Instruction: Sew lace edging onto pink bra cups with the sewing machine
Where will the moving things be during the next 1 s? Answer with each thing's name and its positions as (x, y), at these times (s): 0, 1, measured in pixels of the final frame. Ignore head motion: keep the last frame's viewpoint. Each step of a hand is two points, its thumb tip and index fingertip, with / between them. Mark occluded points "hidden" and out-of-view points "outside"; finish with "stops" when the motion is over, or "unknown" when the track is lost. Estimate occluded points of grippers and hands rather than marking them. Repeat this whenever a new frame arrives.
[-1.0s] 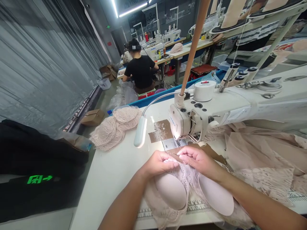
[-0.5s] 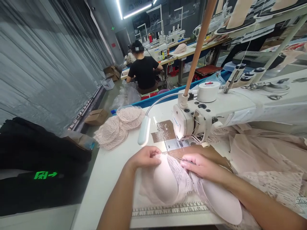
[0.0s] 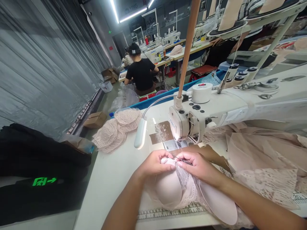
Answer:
left hand: (175, 168)/(172, 160) (177, 165)/(176, 166)

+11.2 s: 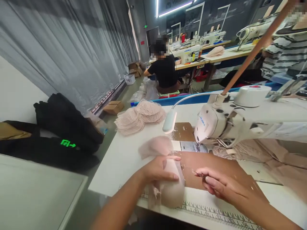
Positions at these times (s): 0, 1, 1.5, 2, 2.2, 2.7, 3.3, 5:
pink lace bra cup: (170, 185) (177, 171) (175, 178) (174, 185) (173, 189) (170, 192) (174, 190) (231, 212)
pink lace bra cup: (156, 148) (162, 148) stops
small dark thread snips: (201, 175) (181, 162) (184, 163) (179, 160) (179, 161) (177, 164) (233, 169) (256, 171)
left hand: (180, 180)/(181, 159) (174, 164)/(171, 163) unknown
right hand: (204, 176)/(196, 175) (179, 169)/(178, 167) (181, 166)/(178, 164) (184, 158)/(182, 165) (181, 158)/(180, 168) (179, 162)/(179, 169) (236, 169)/(233, 172) outside

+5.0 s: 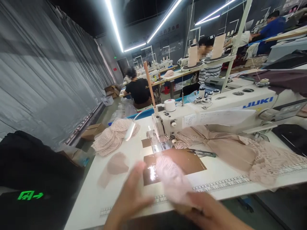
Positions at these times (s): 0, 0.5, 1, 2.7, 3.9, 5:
pink lace bra cup: (174, 182) (167, 195) (177, 198) (164, 179) (163, 188) (166, 187)
left hand: (150, 196)/(144, 167) (153, 192)/(158, 204) (168, 186)/(170, 180) (168, 203)/(165, 211) (158, 175)/(157, 179) (160, 172)/(157, 177)
right hand: (188, 218)/(187, 219) (185, 182)/(190, 183) (173, 181)/(165, 180) (170, 157)/(173, 163) (160, 171)/(165, 178) (162, 167)/(161, 171)

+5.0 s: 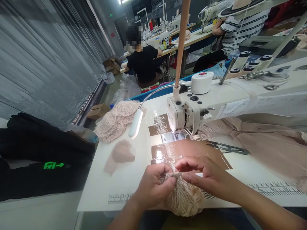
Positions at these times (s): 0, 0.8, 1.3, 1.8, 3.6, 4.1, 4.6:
pink lace bra cup: (184, 195) (164, 158) (168, 149) (175, 151) (129, 176) stops
pink lace bra cup: (120, 156) (120, 156) (120, 156) (120, 156) (113, 165) (166, 193) (205, 175)
left hand: (176, 177)/(172, 181) (146, 149)/(145, 152) (179, 153)/(179, 155) (177, 146)/(180, 143) (112, 157)/(114, 160) (162, 168)/(165, 168) (165, 199)/(158, 163)
right hand: (180, 173)/(177, 176) (198, 153)/(197, 157) (188, 149)/(182, 152) (192, 149)/(180, 147) (185, 152)/(180, 149) (175, 185)/(168, 180) (186, 194)/(186, 196)

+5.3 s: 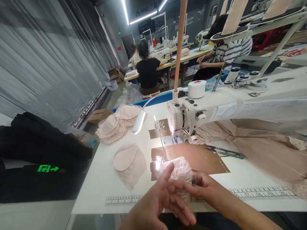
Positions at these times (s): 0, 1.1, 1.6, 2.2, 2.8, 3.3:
pink lace bra cup: (177, 175) (195, 197) (171, 189) (178, 200) (180, 200) (184, 199)
left hand: outside/(172, 163) (184, 193)/(183, 198) (167, 177)/(155, 188) (184, 211)/(172, 207) (175, 193)/(170, 178) (177, 184)/(176, 183)
right hand: (185, 185)/(179, 185) (189, 173)/(176, 168) (204, 170)/(206, 172) (179, 183)/(185, 185) (177, 181)/(184, 187) (179, 174)/(189, 183)

